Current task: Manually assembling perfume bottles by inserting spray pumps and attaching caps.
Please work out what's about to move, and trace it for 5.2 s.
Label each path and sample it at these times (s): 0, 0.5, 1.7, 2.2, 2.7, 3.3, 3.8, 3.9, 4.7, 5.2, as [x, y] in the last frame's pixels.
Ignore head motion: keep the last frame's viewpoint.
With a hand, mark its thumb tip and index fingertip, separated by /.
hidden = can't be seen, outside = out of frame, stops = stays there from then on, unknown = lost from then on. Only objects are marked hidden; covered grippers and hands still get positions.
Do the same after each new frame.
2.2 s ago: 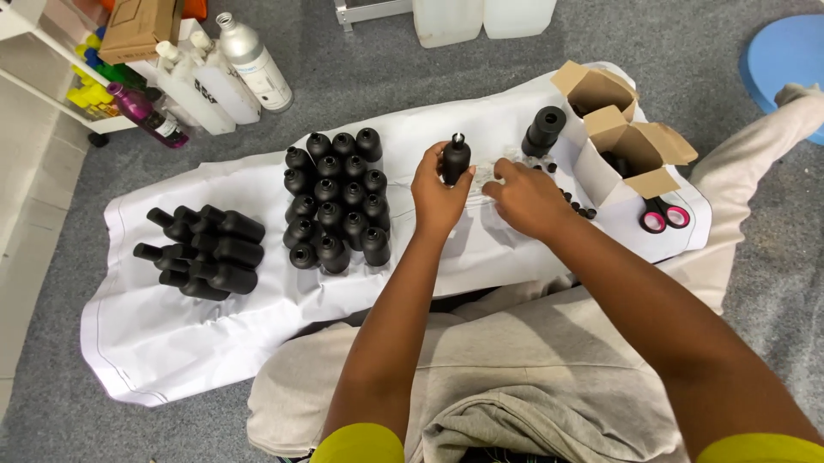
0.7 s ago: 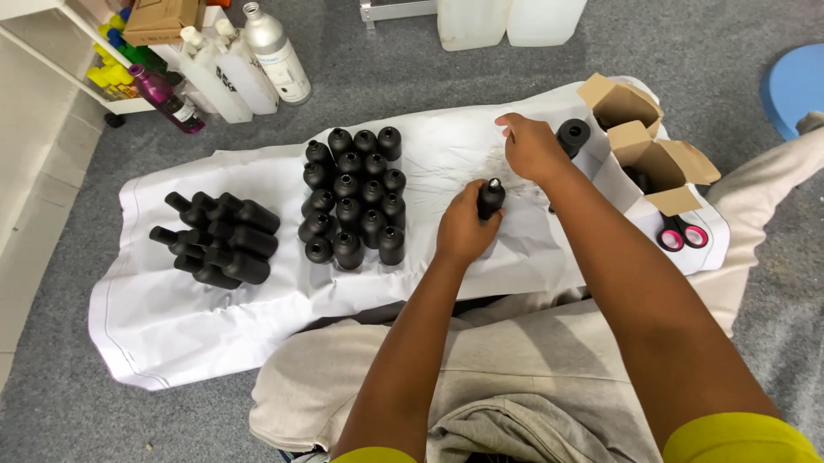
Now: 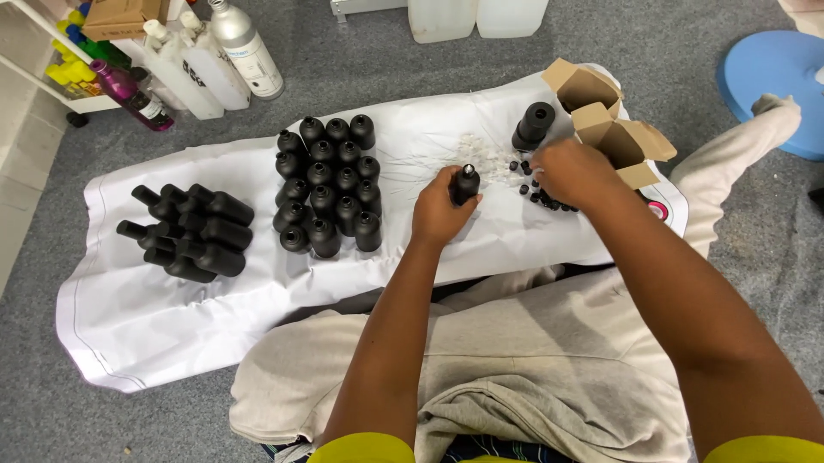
small black collar ring: hidden [521, 156] [486, 160] [486, 158] [436, 166] [438, 168] [449, 159] [451, 157] [474, 137] [483, 155]
left hand: [478, 200]/[461, 172] [481, 203]/[466, 174] [482, 204]/[468, 175] [483, 203]/[469, 174] [482, 204]/[469, 176] [479, 202]/[465, 181] [483, 202]/[465, 180] [483, 205]/[465, 177] [475, 145]/[468, 136] [489, 164]/[481, 150]
right hand: [540, 174]/[538, 171] [527, 166]/[525, 160] [492, 158]/[488, 154] [490, 157]/[493, 150] [497, 146]/[491, 139] [443, 162]/[441, 159] [446, 162]/[447, 162] [440, 153]/[443, 151] [487, 151]/[478, 137] [493, 155]/[488, 145]

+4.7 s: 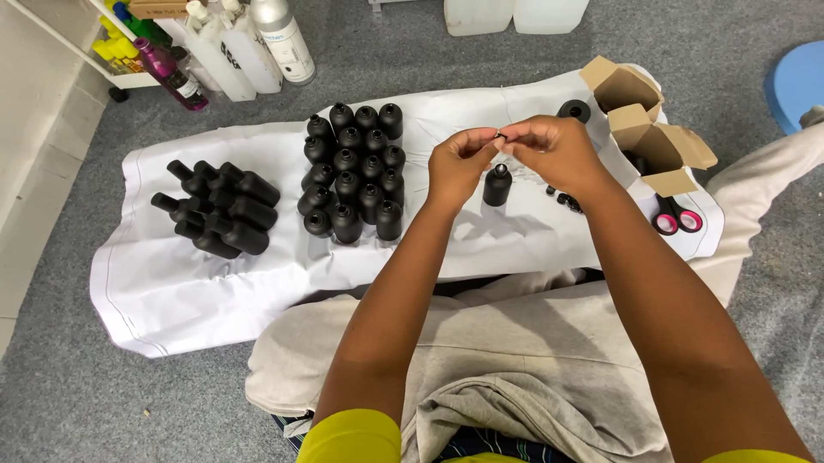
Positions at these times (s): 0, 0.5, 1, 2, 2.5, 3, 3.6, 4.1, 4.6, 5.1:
small black collar ring: [500, 136] [508, 155] [503, 163] [497, 168] [499, 169] [499, 170] [501, 174] [502, 173] [499, 174] hidden
left hand: [500, 144]/[494, 135] [513, 163]/[505, 149] [495, 174]/[495, 160] [500, 182]/[495, 165] [498, 184]/[493, 167] [501, 192]/[493, 164] stops
right hand: [511, 151]/[504, 136] [518, 155]/[513, 145] [514, 165]/[505, 156] [508, 168]/[499, 163] [507, 165]/[501, 162] [504, 164]/[504, 158] [498, 165]/[496, 159] [500, 165]/[496, 160] stops

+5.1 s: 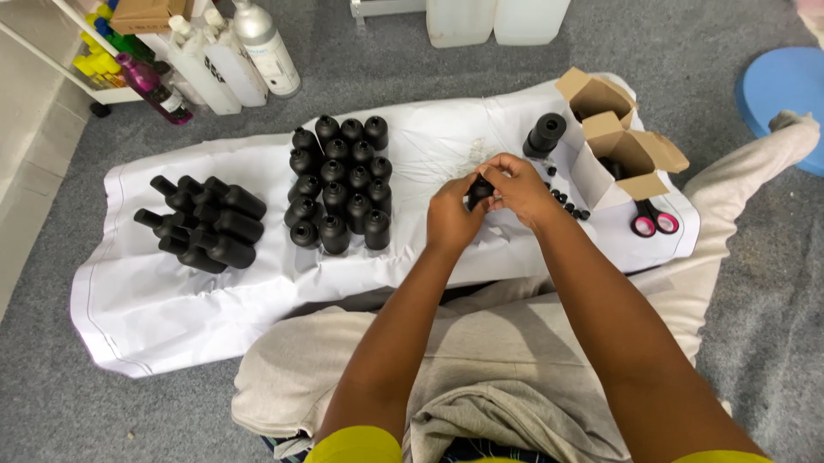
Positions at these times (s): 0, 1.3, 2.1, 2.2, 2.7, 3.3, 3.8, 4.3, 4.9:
left hand: [485, 199]/[473, 173] [491, 192]/[479, 179] [491, 187]/[482, 177] [491, 188]/[483, 179] [486, 188]/[482, 178] stops
right hand: [482, 171]/[478, 174] [490, 168]/[484, 169] [488, 160]/[481, 168] [493, 152]/[480, 166] [495, 158]/[495, 154] [490, 157]/[490, 162] stops

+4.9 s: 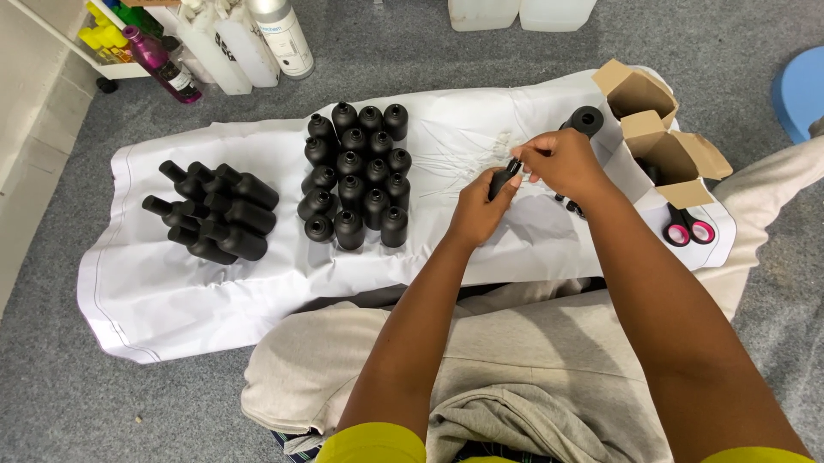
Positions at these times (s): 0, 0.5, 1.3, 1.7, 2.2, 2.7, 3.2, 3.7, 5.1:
black perfume bottle with spray pump: [500, 183] [500, 186] [495, 199] [492, 199] [490, 197] [492, 191] [487, 179] [518, 159] [534, 185]
small black collar ring: [514, 166] [518, 170] hidden hidden hidden [496, 162] [491, 155] [543, 134] hidden
left hand: [518, 179]/[512, 179] [513, 183]/[514, 180] [496, 166]/[505, 189] [495, 171]/[503, 187] [491, 165]/[497, 188] [486, 159]/[500, 169] [511, 191]/[498, 167] [513, 177]/[497, 154] [501, 161]/[510, 145]
right hand: [525, 156]/[519, 156] [522, 159]/[525, 163] [496, 172]/[492, 173] [492, 174]/[490, 178] [491, 171]/[487, 177] [505, 138]/[496, 160] [491, 168]/[492, 155] [531, 132]/[527, 136] [550, 142]/[531, 162]

